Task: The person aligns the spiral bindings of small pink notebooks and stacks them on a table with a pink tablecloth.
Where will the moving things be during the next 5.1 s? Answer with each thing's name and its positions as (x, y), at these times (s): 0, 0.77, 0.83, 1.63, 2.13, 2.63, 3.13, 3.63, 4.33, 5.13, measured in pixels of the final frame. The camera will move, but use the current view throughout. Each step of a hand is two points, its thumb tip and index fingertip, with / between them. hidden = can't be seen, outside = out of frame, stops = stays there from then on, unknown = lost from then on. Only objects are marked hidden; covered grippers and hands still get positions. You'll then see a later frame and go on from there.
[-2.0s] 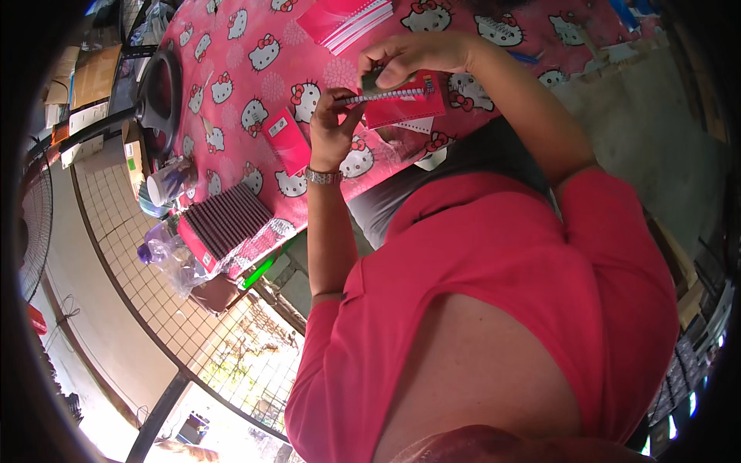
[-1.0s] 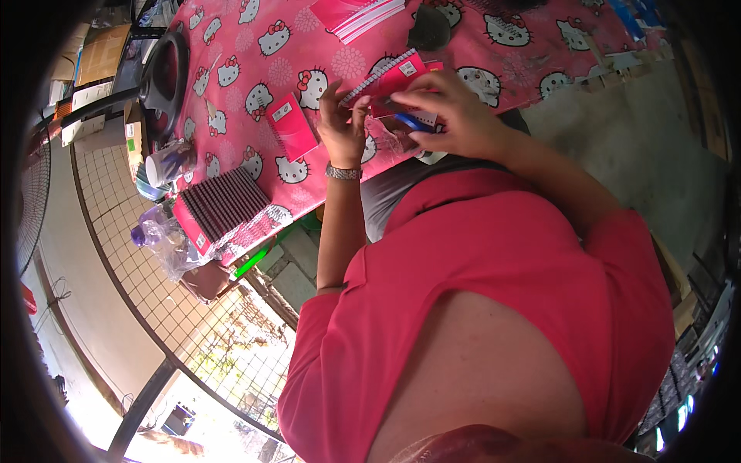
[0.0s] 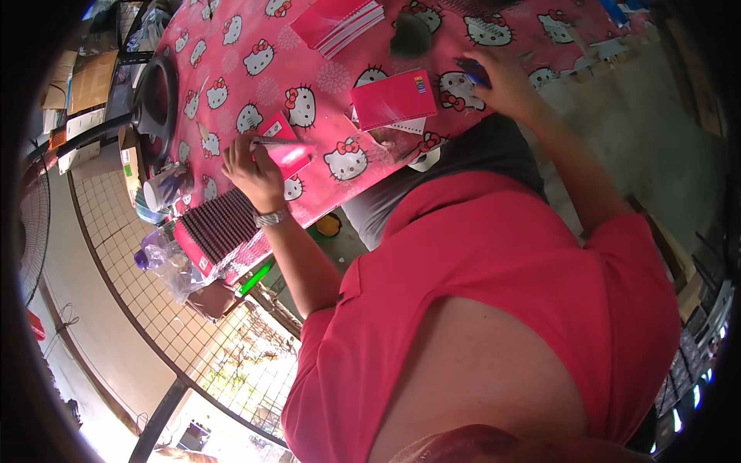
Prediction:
dark grey stone block: (411, 37) (411, 37) (411, 37) (411, 37) (406, 35) (411, 81) (402, 84) (383, 76) (414, 39) (414, 39)
blue-handled cutting pliers: (475, 73) (489, 71) (489, 71) (489, 71) (489, 71) (489, 71) (489, 71) (483, 83) (476, 97) (350, 133)
small pink spiral notebook: (394, 98) (391, 105) (387, 105) (386, 102) (377, 106) (380, 109) (381, 109) (381, 104) (369, 89) (366, 88)
left hand: (262, 141)/(261, 134) (386, 121)/(391, 106) (376, 117)/(380, 102) (400, 104)/(391, 89) (411, 108)/(404, 95) (399, 113)/(382, 99) (392, 110)/(375, 94) (365, 107)/(352, 95) (346, 106)/(337, 99) (349, 113)/(345, 108)
right hand: (469, 79)/(461, 52) outside (429, 39)/(415, 23) (415, 97)/(408, 80) (414, 80)/(409, 58) (439, 93)/(401, 90) (429, 91)/(389, 88) (401, 92)/(370, 85) (472, 108)/(468, 77) (370, 141)/(365, 123)

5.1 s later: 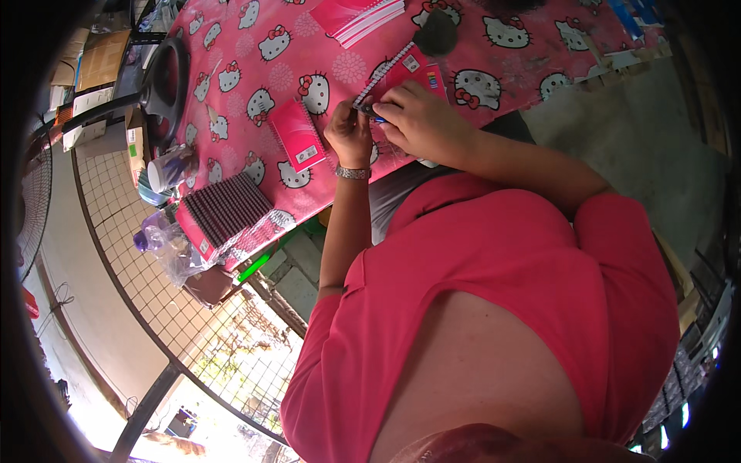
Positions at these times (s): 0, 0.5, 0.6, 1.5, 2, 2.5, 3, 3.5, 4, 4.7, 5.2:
dark grey stone block: (437, 35) (437, 35) (437, 35) (437, 35) (437, 35) (436, 31) (431, 72) (428, 77) (409, 61) (435, 26) (435, 26)
blue-handled cutting pliers: (376, 113) (500, 67) (517, 70) (517, 70) (517, 70) (517, 70) (517, 70) (517, 70) hidden hidden (399, 111)
small pink spiral notebook: (387, 76) (296, 135) stops
small pink spiral notebook: (421, 84) (421, 84) (421, 84) (400, 83) (401, 82) (397, 85) (398, 93) (398, 91) (396, 92) (389, 75) (391, 68)
left hand: (365, 102)/(361, 97) (286, 154)/(277, 155) (289, 156)/(273, 159) (406, 93)/(401, 80) (415, 89)/(409, 75) (422, 96)/(417, 84) (412, 102)/(398, 86) (413, 101)/(399, 80) (387, 93)/(371, 78) (366, 89)/(357, 85) (363, 88)/(358, 83)
right hand: (386, 131)/(382, 112) (480, 75)/(483, 59) (489, 45)/(489, 30) (443, 81)/(428, 72) (447, 89)/(431, 72) (429, 65)/(423, 46) (447, 87)/(416, 75) (449, 89)/(416, 75) (425, 88)/(389, 76) (460, 63)/(457, 28) (401, 122)/(388, 93)

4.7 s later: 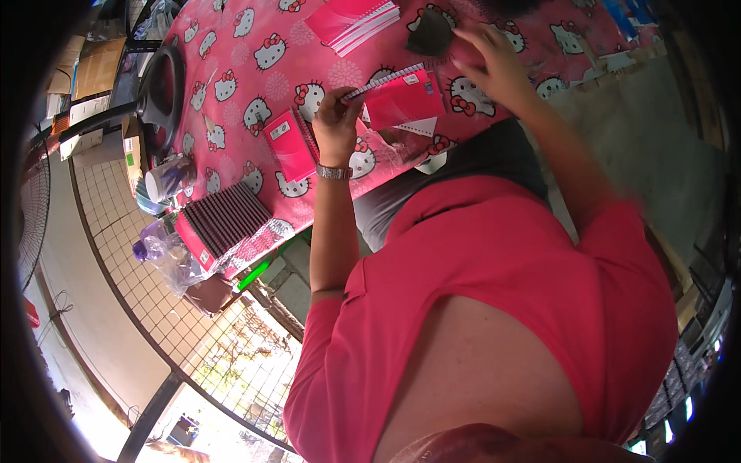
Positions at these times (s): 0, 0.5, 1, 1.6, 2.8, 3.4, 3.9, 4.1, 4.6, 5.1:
blue-handled cutting pliers: hidden (397, 122) (396, 135) (508, 84) stops
small pink spiral notebook: (386, 84) (387, 77) (379, 75) (291, 129) (294, 139) stops
small pink spiral notebook: (404, 102) (404, 102) (404, 102) (404, 102) (417, 98) (421, 94) (408, 84) (396, 89) (397, 96) (396, 96)
left hand: (363, 97)/(353, 93) (359, 96)/(354, 91) (357, 106)/(353, 100) (308, 110)/(299, 95) (406, 119)/(407, 91) (408, 113)/(406, 89) (387, 88)/(385, 74) (393, 89)/(389, 77) (401, 95)/(395, 87) (397, 92)/(398, 83)
right hand: (456, 69)/(453, 34) (398, 130)/(384, 102) (378, 129)/(371, 114) (473, 6)/outside (441, 85)/(447, 99) (437, 98)/(430, 104) (420, 99)/(420, 74) (415, 92)/(413, 69) (428, 81)/(416, 76) (430, 86)/(419, 78)

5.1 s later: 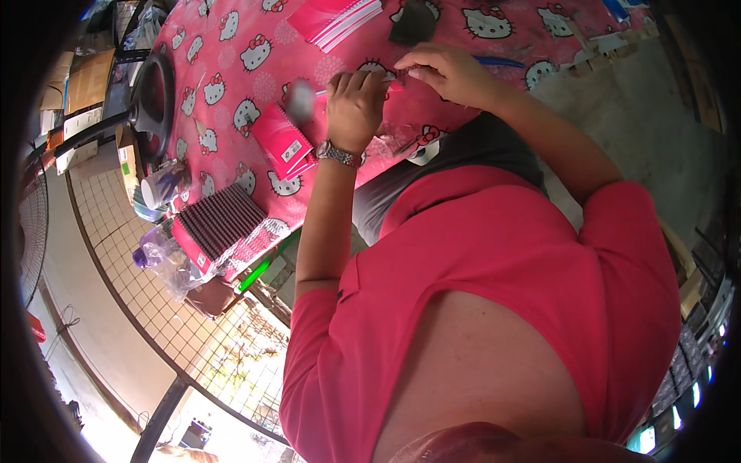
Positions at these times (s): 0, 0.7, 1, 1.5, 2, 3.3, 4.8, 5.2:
dark grey stone block: (413, 23) (413, 23) (412, 27) (399, 73) (376, 72) (435, 14) stops
blue-handled cutting pliers: (492, 63) (492, 63) (492, 63) (492, 63) hidden (462, 89) (434, 79) (444, 80)
small pink spiral notebook: (364, 87) (366, 89) (366, 86) (371, 92) (369, 93) (358, 80) (273, 142) (269, 136)
left hand: (382, 85)/(382, 76) (393, 91)/(390, 76) (391, 92)/(388, 79) (387, 100)/(372, 87) (361, 97)/(351, 85) (344, 93)/(337, 89) (273, 166)/(259, 167) (293, 27)/(298, 29)
right hand: (415, 76)/(403, 70) (404, 88)/(401, 69) (407, 48)/(401, 27) (426, 79)/(393, 75) (405, 81)/(373, 73) (461, 106)/(456, 71) (441, 69)/(437, 47) outside

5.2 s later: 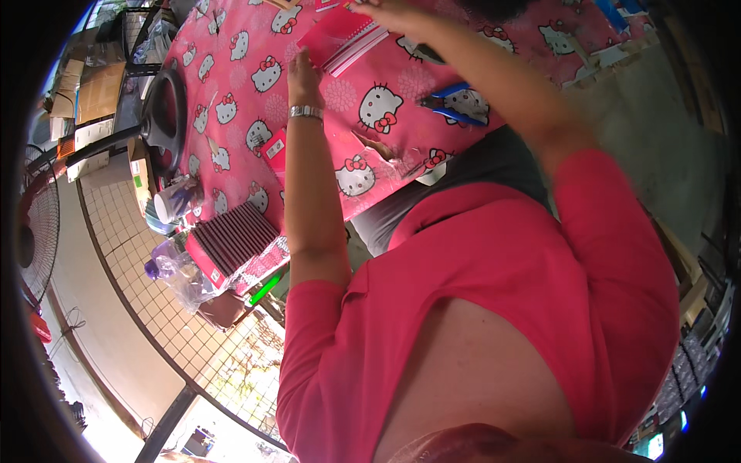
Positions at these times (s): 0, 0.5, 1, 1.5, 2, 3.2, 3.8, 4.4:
dark grey stone block: (430, 51) (430, 51) (430, 51) (430, 51) (430, 51) (378, 84) (363, 90) (353, 88)
small pink spiral notebook: hidden (355, 111) (357, 114) (335, 110) (331, 113) (345, 116) (346, 115) (350, 110)
stack of unbound pink notebooks: (343, 41) (356, 118) (357, 133) stops
left hand: (300, 58)/(304, 60) (337, 134)/(320, 126) (370, 132)/(374, 120) (370, 91)/(340, 92) (364, 86)/(348, 86) (369, 111)/(346, 100) (368, 110)/(344, 99) (348, 109)/(327, 102)
right hand: (346, 18)/(356, 22) (381, 62)/(385, 45) (446, 2)/(448, 1) (380, 77)/(368, 69) (369, 81)/(356, 79) (392, 92)/(362, 89) (385, 97)/(356, 95) (362, 91)/(348, 91)

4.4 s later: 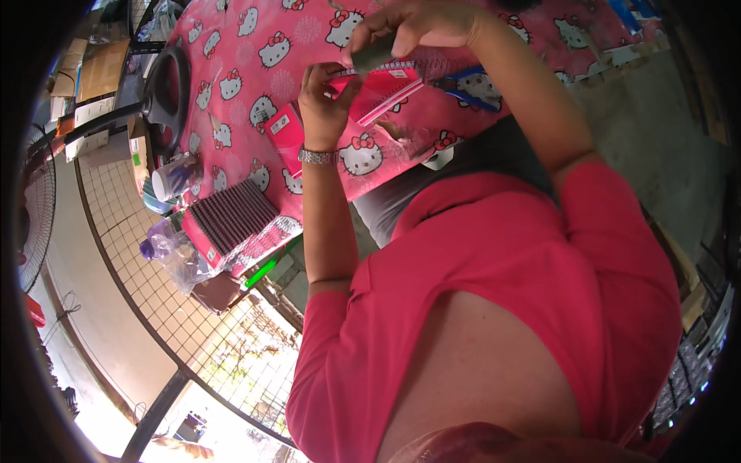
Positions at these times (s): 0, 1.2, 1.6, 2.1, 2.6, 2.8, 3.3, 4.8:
dark grey stone block: (375, 53) (432, 23) stops
blue-handled cutting pliers: (460, 86) (394, 127) (366, 118) (377, 118) (488, 92) stops
small pink spiral notebook: (368, 76) (368, 74) (371, 66) (364, 59) (270, 165) (295, 133) (290, 145) (290, 145)
small pink spiral notebook: (382, 93) (382, 93) (382, 93) (382, 93) (382, 93) (382, 93) (379, 78) (361, 81)
left hand: (363, 79)/(341, 70) (345, 83)/(331, 78) (345, 89)/(335, 78) (338, 91)/(334, 83) (244, 140)/(245, 137) (299, 106)/(284, 98) (373, 98)/(375, 84) (377, 75)/(368, 67)
right hand: (382, 59)/(365, 59) (421, 145)/(398, 105) (387, 132)/(367, 94) (386, 126)/(370, 104) (475, 69)/(460, 43) outside outside (407, 71)/(389, 62)

